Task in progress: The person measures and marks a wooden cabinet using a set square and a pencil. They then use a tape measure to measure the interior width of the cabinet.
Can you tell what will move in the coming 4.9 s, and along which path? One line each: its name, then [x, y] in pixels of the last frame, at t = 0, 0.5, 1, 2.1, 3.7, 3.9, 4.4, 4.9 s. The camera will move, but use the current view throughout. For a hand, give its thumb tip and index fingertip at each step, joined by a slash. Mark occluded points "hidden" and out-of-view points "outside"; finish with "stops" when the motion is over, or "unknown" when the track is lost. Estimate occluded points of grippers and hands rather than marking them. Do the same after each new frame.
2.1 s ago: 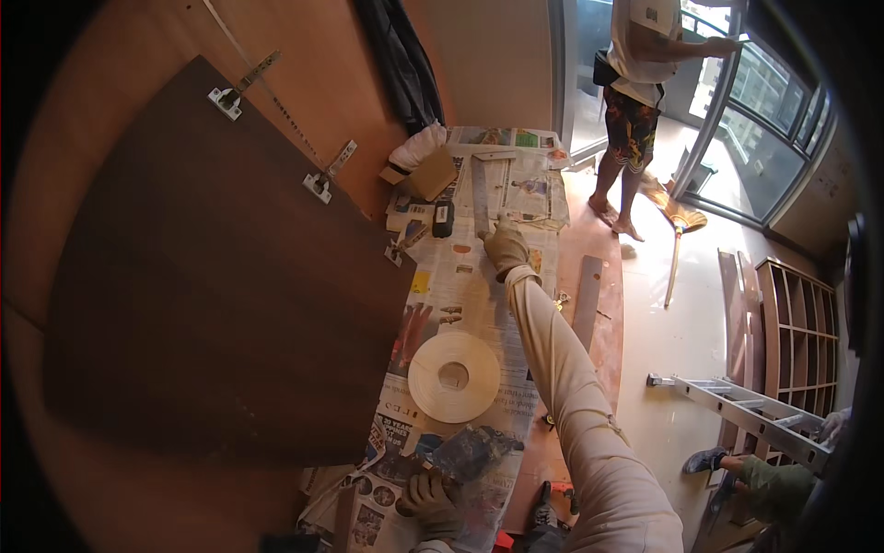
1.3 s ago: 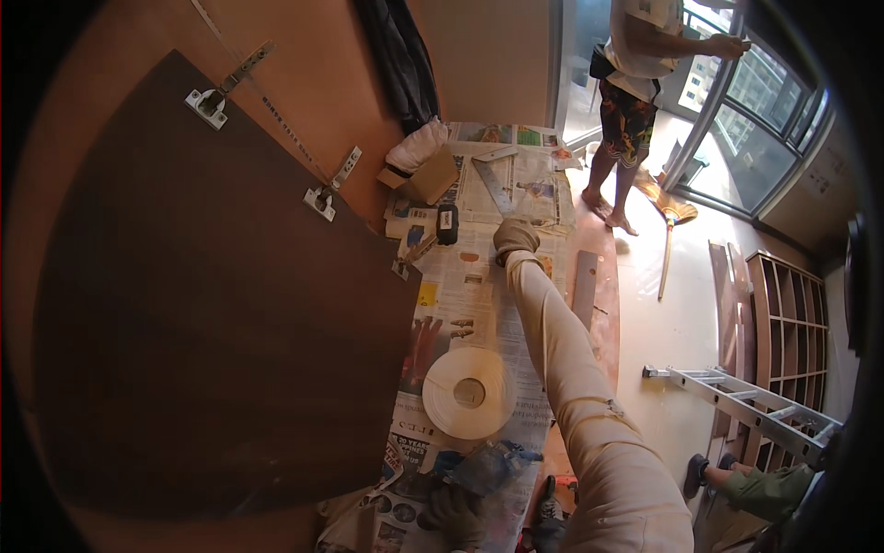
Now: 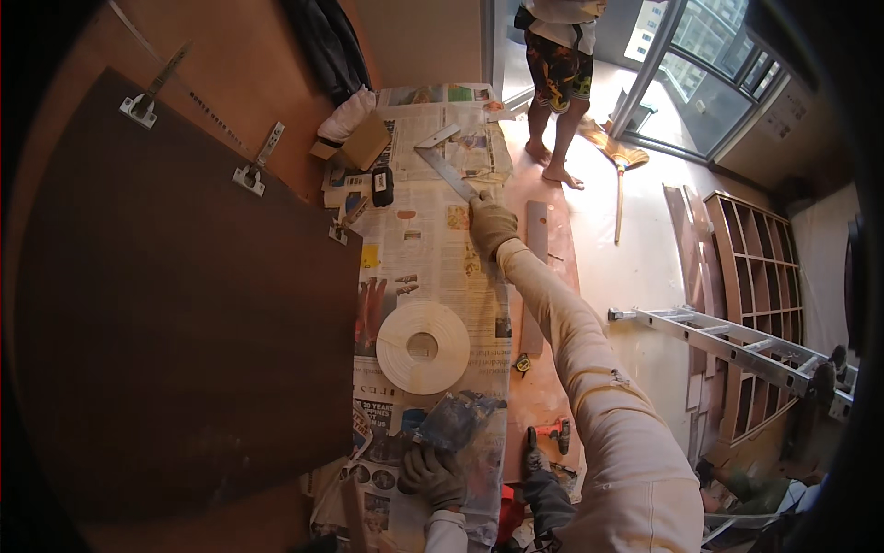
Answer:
steel L-shaped try square: [446, 173] [452, 177] [454, 177] [452, 220] [435, 229] [438, 228] [546, 197] outside
left hand: [445, 453]/[427, 445] [446, 453]/[427, 443] [447, 452]/[428, 444] [448, 448]/[428, 439] [453, 452]/[431, 444] [450, 454]/[431, 446] [436, 446]/[416, 436] [426, 434]/[406, 422]
right hand: [478, 212]/[476, 199] [484, 222]/[495, 213] [493, 212]/[504, 203] [507, 264]/[510, 255] [453, 175]/[449, 164] [473, 176]/[471, 166] [584, 232]/[586, 226] outside/[526, 546]

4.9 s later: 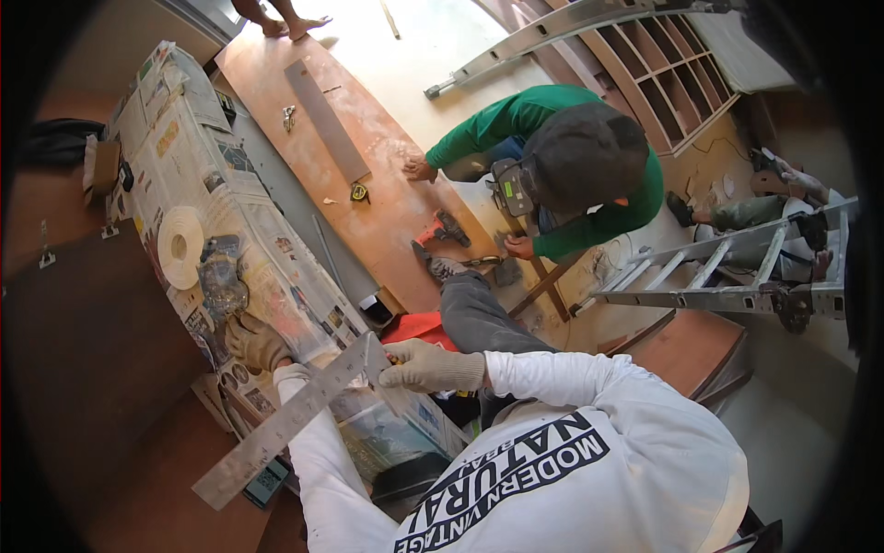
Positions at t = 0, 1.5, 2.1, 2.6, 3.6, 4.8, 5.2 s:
steel L-shaped try square: [297, 412] [575, 403] [669, 413] [712, 398] [687, 457] [724, 429] [745, 384]
short yellow pencil: hidden [622, 405] [692, 430] [711, 434] [685, 473] [718, 453] [742, 414]
left hand: [245, 315]/[230, 317] [544, 420]/[540, 406] [688, 426]/[692, 413] [718, 412]/[708, 409] [699, 460]/[701, 452] [731, 435]/[729, 432] [754, 393]/[750, 391]
right hand: [380, 377]/[372, 370] [613, 416]/[608, 401] [683, 434]/[685, 425] [708, 434]/[711, 426] [684, 466]/[685, 461] [721, 444]/[719, 443] [745, 405]/[742, 407]

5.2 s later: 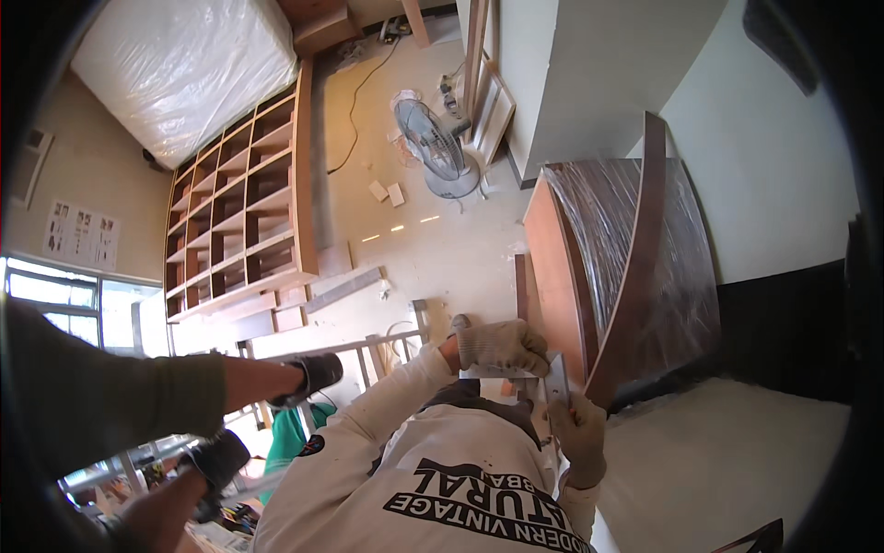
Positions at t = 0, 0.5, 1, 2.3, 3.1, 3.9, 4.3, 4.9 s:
steel L-shaped try square: [522, 371] [452, 197] [395, 78] [253, 44] outside outside outside outside
short yellow pencil: [573, 413] [554, 214] hidden hidden hidden hidden hidden hidden
left hand: [541, 373]/[534, 375] [362, 228]/[363, 236] [352, 105]/[356, 99] [276, 25]/[285, 19] outside outside outside outside
right hand: [553, 406]/[554, 410] [536, 200]/[530, 210] [469, 83]/[464, 93] [293, 24]/[290, 35] outside outside outside outside

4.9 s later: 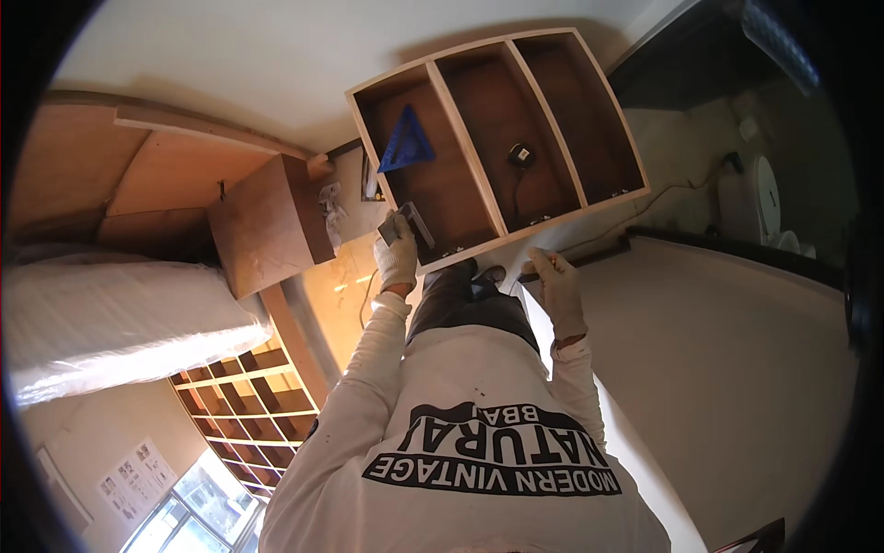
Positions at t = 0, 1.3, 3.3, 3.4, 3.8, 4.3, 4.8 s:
steel L-shaped try square: [399, 224] [399, 230] [383, 213] [383, 213] [386, 209] [401, 200] [396, 195]
left hand: [402, 217]/[400, 213] [401, 227]/[392, 222] [389, 209]/[387, 228] [390, 209]/[388, 227] [402, 217]/[384, 224] [426, 194]/[421, 205] [404, 198]/[411, 212]
right hand: [537, 253]/[531, 260] [603, 157]/[600, 163] [587, 171]/[582, 176] [587, 171]/[582, 176] [582, 175]/[578, 179] [593, 178]/[594, 183] [623, 176]/[625, 180]

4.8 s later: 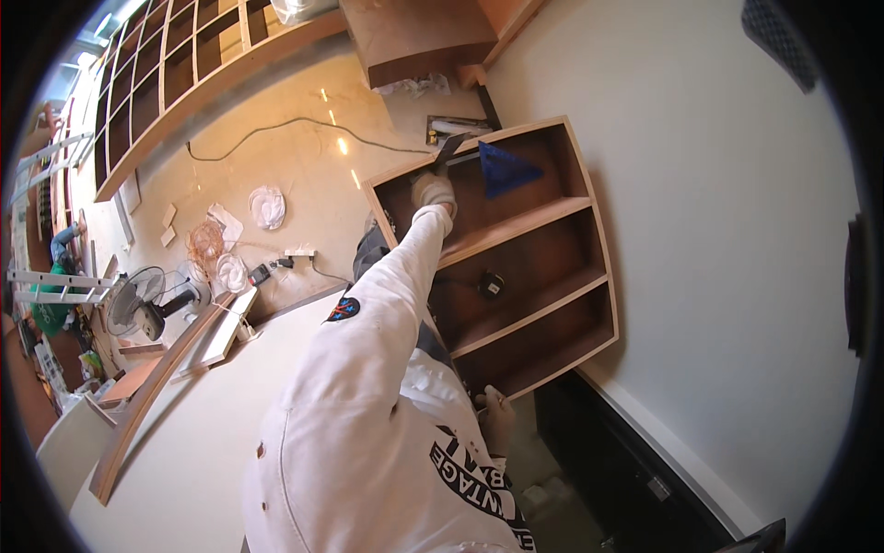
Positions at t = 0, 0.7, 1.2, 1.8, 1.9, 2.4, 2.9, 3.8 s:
steel L-shaped try square: [446, 153] [432, 165] [430, 148] [435, 155] [429, 154] [425, 147] [441, 145] [441, 157]
short yellow pencil: hidden [494, 378] [499, 396] [554, 330] [563, 317] [606, 252] [566, 217] [494, 165]
blue triangular set square: [504, 169] [504, 169] [504, 169] [496, 170] [493, 171] [580, 233] [541, 253] [543, 235]
right hand: [491, 390]/[485, 391] [488, 369]/[484, 365] [491, 384]/[488, 379] [517, 163]/[516, 151] [508, 164]/[506, 155] [595, 239]/[594, 240] [554, 249]/[550, 248] [491, 166]/[496, 158]

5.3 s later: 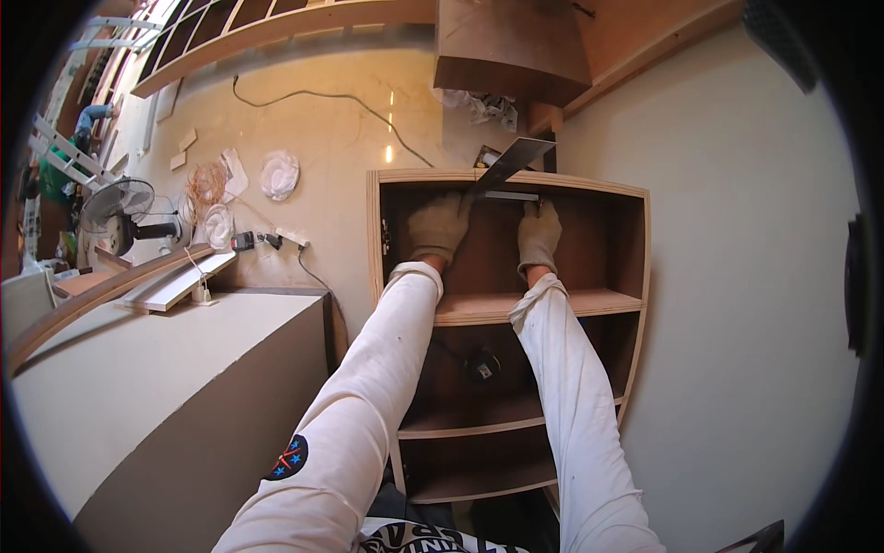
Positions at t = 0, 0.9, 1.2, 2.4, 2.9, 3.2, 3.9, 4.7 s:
steel L-shaped try square: [495, 174] [493, 164] [487, 167] [501, 164] [495, 163] [495, 162] [488, 163] [482, 157]
left hand: [469, 198]/[454, 206] [470, 196]/[454, 207] [465, 204]/[453, 209] [477, 194]/[444, 176] [471, 192]/[443, 169] [473, 192]/[441, 170] stops
right hand: [530, 200]/[535, 202] [499, 195]/[497, 203] [497, 195]/[498, 199] [499, 199]/[503, 202] [497, 201]/[500, 202] [497, 198]/[499, 202] [493, 201]/[502, 209] [489, 198]/[499, 207]

